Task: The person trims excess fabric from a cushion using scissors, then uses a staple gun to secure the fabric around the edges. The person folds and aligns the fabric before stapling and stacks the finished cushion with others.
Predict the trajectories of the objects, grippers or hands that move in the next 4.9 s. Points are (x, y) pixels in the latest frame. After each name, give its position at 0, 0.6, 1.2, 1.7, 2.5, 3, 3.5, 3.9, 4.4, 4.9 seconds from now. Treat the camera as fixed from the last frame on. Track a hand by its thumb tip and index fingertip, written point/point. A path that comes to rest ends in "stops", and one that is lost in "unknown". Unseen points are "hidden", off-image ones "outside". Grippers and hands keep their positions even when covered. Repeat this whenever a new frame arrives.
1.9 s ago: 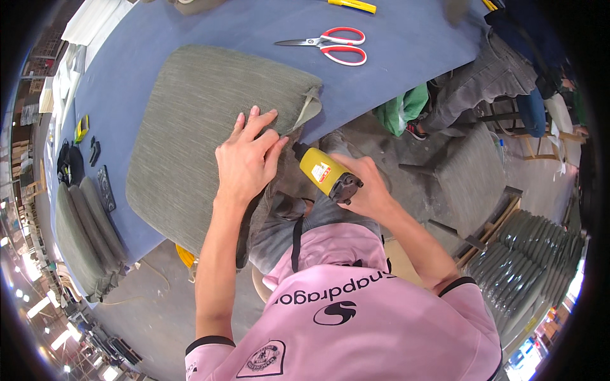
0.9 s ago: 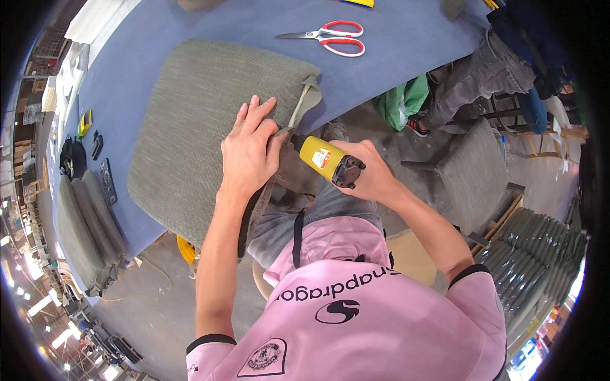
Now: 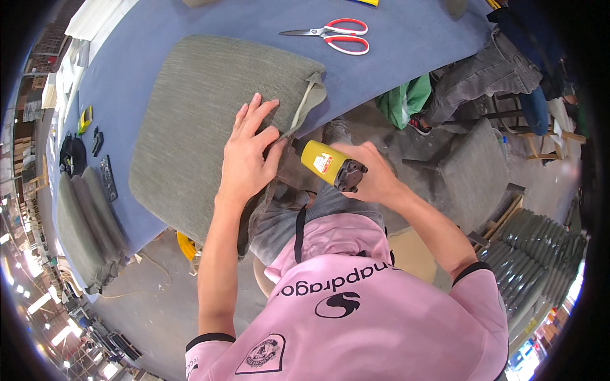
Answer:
yellow pneumatic staple gun: (329, 164) (325, 170) (326, 175) (328, 175) (313, 180) (336, 185) (333, 188) (331, 196) (341, 189) (320, 183)
left hand: (280, 142)/(270, 144) (280, 151)/(267, 153) (281, 151)/(266, 158) (277, 157)/(262, 164) (280, 167)/(265, 162) (284, 171)/(272, 158) (281, 162)/(270, 158) (283, 166)/(269, 159) (274, 159)/(255, 163) (271, 155)/(258, 160)
right hand: (337, 184)/(330, 154) (328, 191)/(326, 163) (331, 195)/(323, 165) (331, 193)/(328, 161) (322, 199)/(318, 171) (331, 202)/(336, 173) (331, 207)/(336, 174) (331, 216)/(333, 180) (343, 208)/(339, 178) (326, 201)/(319, 167)

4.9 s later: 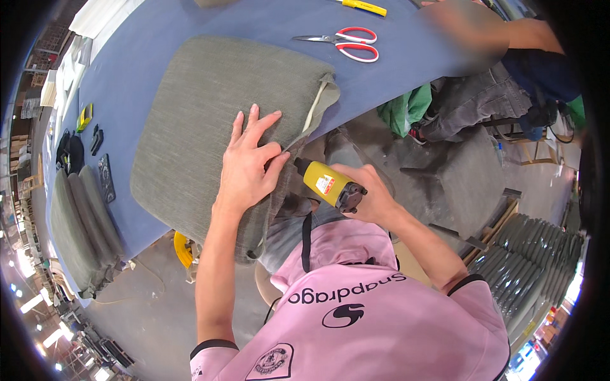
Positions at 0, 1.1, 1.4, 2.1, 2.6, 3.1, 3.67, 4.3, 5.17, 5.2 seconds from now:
yellow pneumatic staple gun: (331, 186) (322, 194) (347, 196) (328, 199) (328, 206) (326, 212) (321, 210) (344, 190) (341, 194) (341, 194)
left hand: (283, 157)/(270, 162) (287, 152)/(274, 158) (292, 144)/(274, 149) (291, 168)/(266, 173) (279, 182)/(256, 182) (280, 187)/(259, 191) (280, 192)/(259, 192) (291, 171)/(269, 172) (288, 181)/(267, 180) (288, 181)/(268, 180)
right hand: (336, 204)/(330, 170) (331, 212)/(329, 191) (351, 213)/(349, 186) (332, 215)/(329, 190) (330, 224)/(328, 197) (336, 227)/(327, 199) (324, 228)/(316, 204) (347, 207)/(345, 179) (340, 215)/(334, 185) (340, 216)/(334, 186)

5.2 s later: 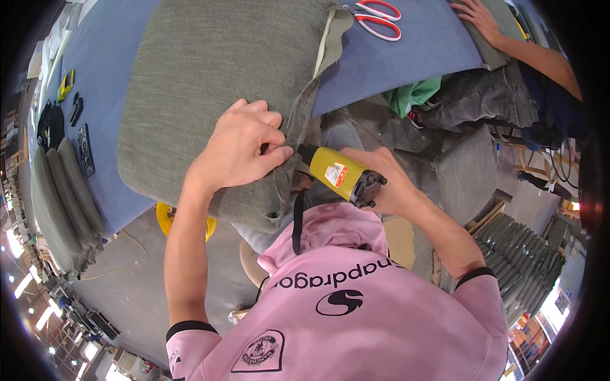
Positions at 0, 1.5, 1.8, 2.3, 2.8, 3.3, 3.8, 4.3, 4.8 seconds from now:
yellow pneumatic staple gun: (342, 175) (337, 169) (336, 172) (327, 176) (333, 199) (320, 193) (350, 195) (329, 186) (351, 201)
grey-green fabric seat cushion: (217, 95) (218, 87) (216, 88) (215, 88) (214, 93) (213, 85) (219, 82) (217, 86) (229, 78)
left hand: (284, 156)/(261, 154) (282, 155)/(259, 153) (282, 146)/(258, 147) (285, 147)/(263, 148) (271, 179)/(251, 177) (276, 170)/(256, 174) (285, 169)/(260, 170) (288, 166)/(265, 168) (276, 174)/(266, 167)
right hand: (339, 199)/(335, 166) (337, 191)/(333, 166) (335, 192)/(333, 162) (334, 200)/(327, 173) (332, 219)/(327, 188) (328, 215)/(324, 194) (348, 215)/(347, 186) (338, 208)/(333, 185) (342, 227)/(338, 192)

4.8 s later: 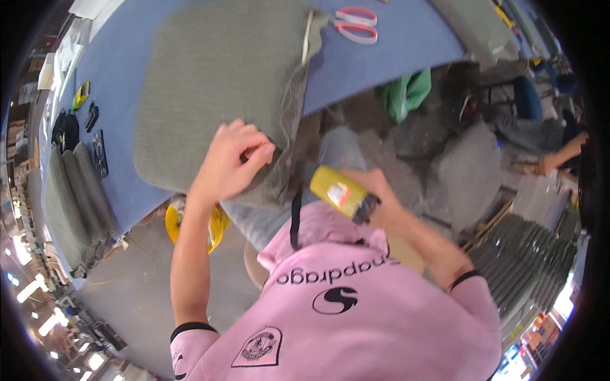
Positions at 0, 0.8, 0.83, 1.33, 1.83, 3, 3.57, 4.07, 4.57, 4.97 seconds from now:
yellow pneumatic staple gun: (342, 193) (421, 118) (411, 116) hidden hidden (447, 153) (347, 16) (323, 75) (299, 78) (307, 86)
green and yellow staple box: (81, 94) (81, 94) (81, 94) (81, 94) (81, 94) hidden (178, 35) (120, 88) (116, 107) (116, 107)
left hand: (270, 169)/(261, 163) (337, 218)/(338, 203) (333, 218)/(335, 204) (183, 180)/(185, 175) (141, 89)/(141, 85) unknown
right hand: (335, 219)/(329, 186) (406, 131)/(408, 129) (400, 131)/(404, 132) (367, 177)/(374, 179) (358, 151)/(363, 152) (431, 146)/(441, 148) (347, 37)/(346, 8) (330, 88)/(324, 68) (314, 94)/(304, 65) (321, 102)/(311, 73)

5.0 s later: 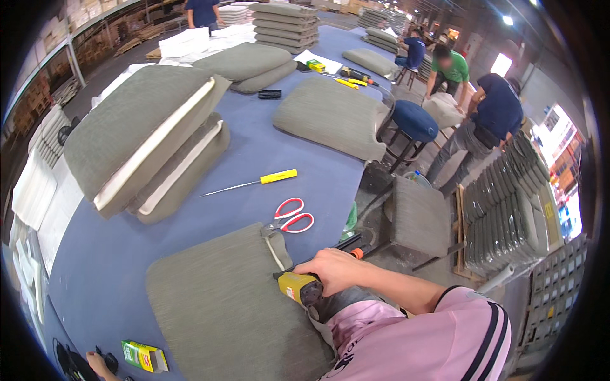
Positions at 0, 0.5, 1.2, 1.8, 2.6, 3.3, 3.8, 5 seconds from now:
yellow pneumatic staple gun: (299, 288) (302, 270) (352, 296) (365, 290) (424, 264) (327, 206) (346, 168) (346, 163)
green and yellow staple box: (144, 356) (144, 356) (144, 356) (144, 356) (144, 356) (144, 356) (144, 356) outside
left hand: (94, 353)/(96, 359) (193, 295)/(188, 290) (319, 288)/(318, 286) (323, 300)/(328, 288) (339, 315)/(332, 280) outside/(392, 379) outside/(444, 377) outside
right hand: (315, 291)/(295, 278) (304, 280)/(298, 259) (340, 312)/(329, 297) (350, 307)/(341, 299) (410, 289)/(383, 274) (330, 222)/(328, 209) (342, 181)/(345, 182) (344, 174)/(348, 173)

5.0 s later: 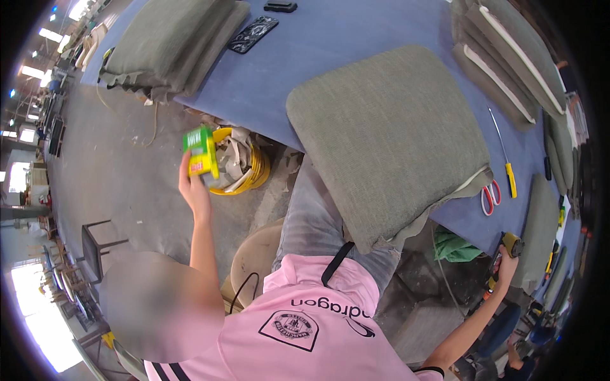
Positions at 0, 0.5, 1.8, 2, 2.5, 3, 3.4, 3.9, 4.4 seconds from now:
yellow pneumatic staple gun: (511, 246) (506, 244) (398, 267) (397, 266) (399, 271) (391, 267) (388, 265) (382, 272) (387, 272)
green and yellow staple box: (200, 152) (273, 48) stops
left hand: (194, 170)/(191, 151) (279, 56)/(263, 36) (396, 227)/(385, 214) (396, 228)/(385, 218) (389, 226)/(381, 216) (388, 223)/(379, 212) (395, 225)/(383, 217) (378, 228)/(370, 215) (386, 226)/(375, 217)
right hand: (503, 245)/(502, 249) (497, 245)/(496, 256) (389, 276)/(401, 255) (388, 277)/(401, 255) (385, 285)/(402, 262) (381, 280)/(395, 260) (379, 279)/(391, 261) (373, 284)/(385, 263) (373, 281)/(386, 266)

